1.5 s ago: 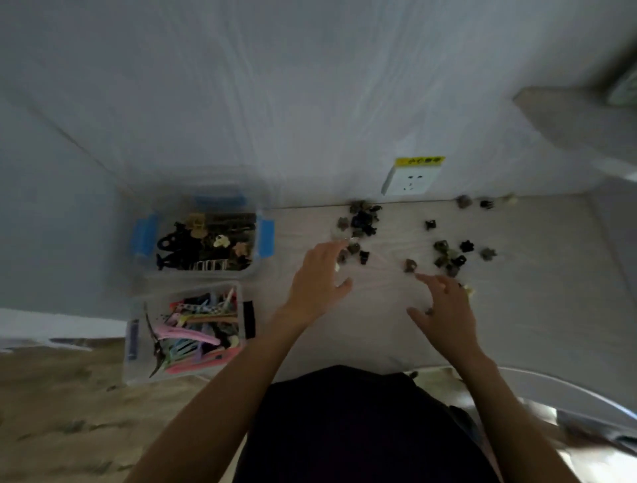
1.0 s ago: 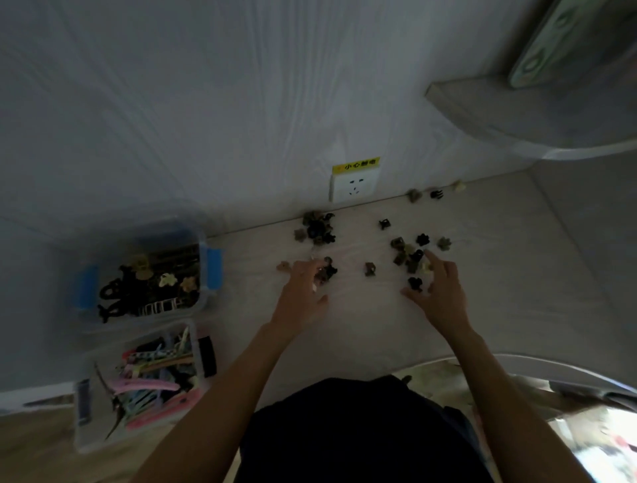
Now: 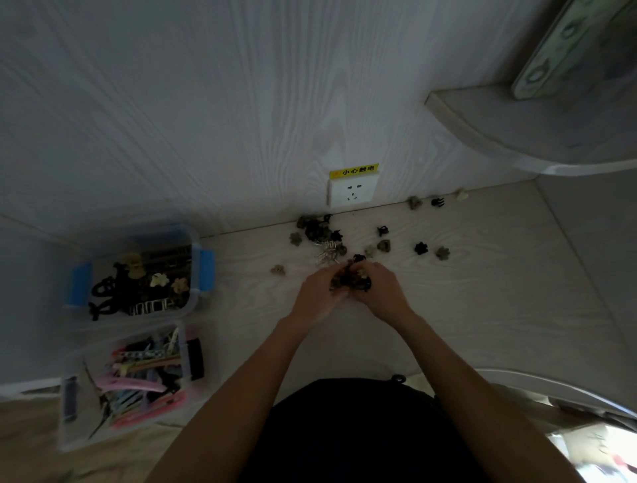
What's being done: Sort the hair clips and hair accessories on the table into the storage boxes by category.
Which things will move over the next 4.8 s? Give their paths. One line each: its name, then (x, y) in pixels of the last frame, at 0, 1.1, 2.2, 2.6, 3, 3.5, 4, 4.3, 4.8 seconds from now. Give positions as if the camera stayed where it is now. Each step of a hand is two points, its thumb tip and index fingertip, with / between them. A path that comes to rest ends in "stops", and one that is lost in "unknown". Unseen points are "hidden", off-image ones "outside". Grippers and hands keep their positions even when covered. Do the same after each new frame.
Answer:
bunch of small dark and cream claw clips: (350, 278) (109, 274) hidden hidden hidden hidden hidden hidden hidden
small brown flower clips: (278, 270) hidden hidden hidden (302, 249) (283, 258) (150, 282) (112, 294) hidden
bunch of small black and olive clips: (383, 244) (383, 244) (383, 244) (359, 247) (346, 257) (362, 263) (268, 261) (144, 261) hidden
left hand: (347, 285)/(346, 261) (113, 299)/(100, 276) (304, 274)/(280, 231) (313, 257)/(311, 225) (313, 255)/(307, 247) (294, 262)/(295, 256) (167, 277)/(163, 266) (121, 298)/(111, 273) (175, 257)/(184, 251)
right hand: (347, 290)/(352, 270) (102, 270)/(99, 246) (377, 263)/(407, 222) (348, 264)/(352, 236) (330, 269)/(346, 244) (355, 271)/(357, 254) (255, 274)/(258, 257) (134, 277)/(131, 253) (259, 248)/(248, 243)

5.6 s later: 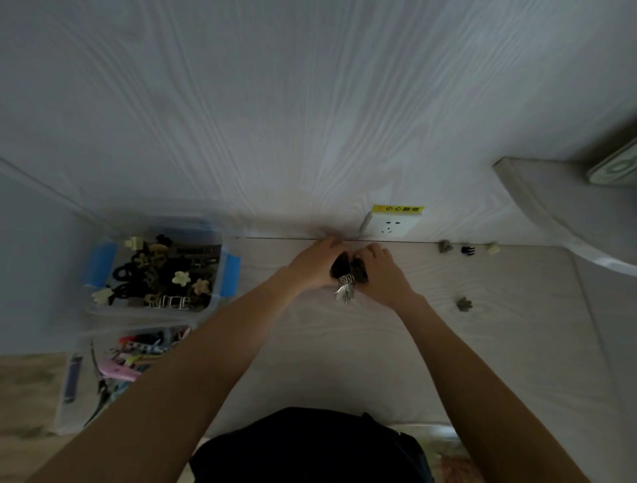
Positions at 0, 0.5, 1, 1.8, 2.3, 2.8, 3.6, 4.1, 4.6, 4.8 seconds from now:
silver metal hair claw: (345, 288) (345, 288) (345, 288) (345, 288) (345, 288) (345, 288) (353, 285) (345, 297) (343, 305) (340, 306)
bunch of black claw clips: (340, 266) (337, 267) (297, 273) (130, 288) (138, 286) hidden hidden hidden hidden hidden
bunch of small dark brown clips: (359, 270) (362, 274) (370, 288) (198, 246) (195, 259) hidden hidden hidden hidden hidden
bunch of small brown, black and cream flower clips: (468, 250) (468, 250) (468, 250) (468, 250) (468, 250) (468, 250) (468, 250) (385, 275) (367, 301) (357, 306)
left hand: (341, 282)/(348, 252) (337, 282)/(344, 264) (303, 288)/(299, 268) (150, 296)/(139, 265) (162, 285)/(145, 263) (327, 308)/(326, 264) (359, 291)/(354, 279) (347, 300)/(343, 288) (347, 312)/(345, 284) (340, 314)/(340, 298)
right hand: (356, 282)/(359, 259) (357, 281)/(358, 265) (359, 294)/(362, 280) (187, 255)/(178, 236) (209, 263)/(183, 244) (384, 317)/(383, 297) (461, 263)/(483, 243) (380, 297)/(382, 277) (359, 325)/(367, 280) (349, 314)/(349, 297)

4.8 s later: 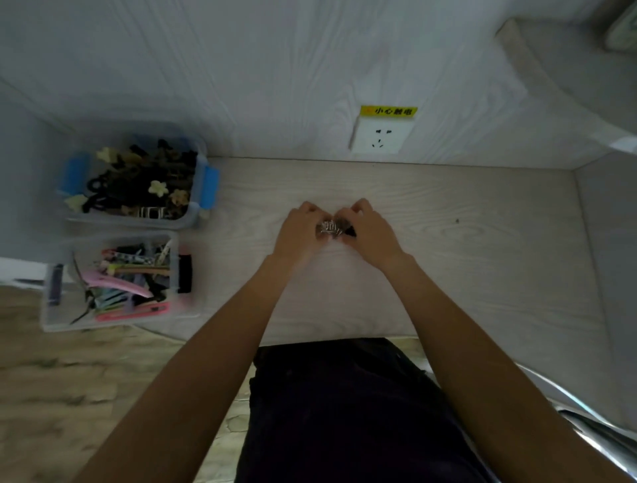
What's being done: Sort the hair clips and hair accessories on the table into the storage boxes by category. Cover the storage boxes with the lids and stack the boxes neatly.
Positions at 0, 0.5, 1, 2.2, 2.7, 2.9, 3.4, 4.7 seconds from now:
clear lid with blue handle: (142, 134) (142, 134) (142, 134) (142, 134) (142, 134) (142, 134) (142, 134) (117, 175)
silver metal hair claw: (327, 228) (264, 212) hidden (92, 164) (85, 161) (86, 170) (95, 178) hidden
bunch of small brown, black and cream flower clips: (345, 228) (322, 225) (147, 157) hidden hidden hidden hidden hidden
left hand: (327, 234)/(328, 219) (262, 217)/(261, 199) (63, 178)/(59, 153) (80, 201)/(79, 203) (73, 185)/(66, 163) (71, 192)/(63, 161) (68, 193)/(65, 162) (29, 162)/(36, 151)
right hand: (336, 234)/(337, 217) (306, 228)/(310, 217) (114, 165)/(117, 142) (109, 172)/(105, 173) (115, 159)/(104, 161) (104, 171)/(80, 155) (117, 165)/(88, 155) (173, 209)/(151, 206)

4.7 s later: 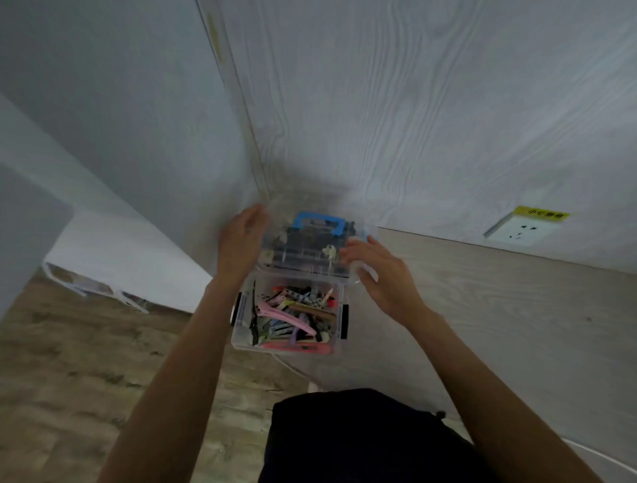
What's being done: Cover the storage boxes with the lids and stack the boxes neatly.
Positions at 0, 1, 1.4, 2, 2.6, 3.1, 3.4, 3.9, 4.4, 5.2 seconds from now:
clear storage box with black latches: (290, 315) (290, 315) (290, 315) (290, 315) (280, 323) (309, 318) (322, 316) (334, 322) (339, 321) (340, 323)
clear lid with blue handle: (317, 231) (329, 230) (341, 227) stops
clear lid with bear sticker: hidden hidden hidden hidden (336, 345) (375, 347) (429, 338) (338, 317) stops
left hand: (265, 213)/(261, 205) (290, 238)/(282, 220) (304, 238)/(292, 215) (291, 250)/(283, 232) (228, 321)/(228, 309) (258, 314)/(256, 302) (274, 312)/(272, 304) (293, 314)/(291, 300) stops
right hand: (359, 265)/(344, 260) (373, 248)/(397, 230) (374, 246)/(398, 236) (379, 272)/(400, 254) (320, 368)/(341, 296) (376, 386)/(398, 318) (420, 395)/(452, 337) (355, 366)/(355, 298) (378, 317)/(382, 294) (381, 337)/(392, 312)

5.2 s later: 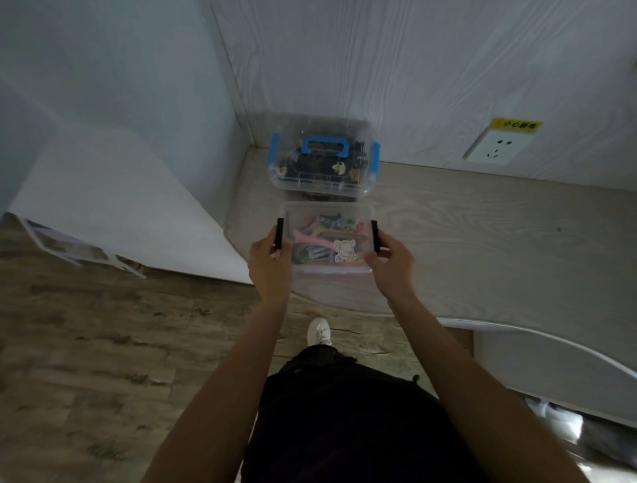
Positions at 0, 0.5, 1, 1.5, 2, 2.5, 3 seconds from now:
clear storage box with blue latches: (323, 165) (323, 165) (323, 165) (322, 179) (461, 230) outside outside
clear storage box with black latches: (327, 242) (330, 245) (325, 141) (328, 136) (487, 185) outside outside
clear lid with bear sticker: (327, 235) (330, 233) (326, 126) (330, 122) (493, 171) outside outside
left hand: (285, 240)/(278, 225) (278, 235)/(272, 222) (287, 152)/(272, 123) (294, 137)/(288, 141) (438, 182)/(414, 165) outside/(597, 210) (633, 247)/(623, 238)
right hand: (367, 252)/(377, 230) (378, 246)/(382, 225) (369, 158)/(377, 133) (376, 149)/(389, 150) (560, 220)/(553, 216) outside outside

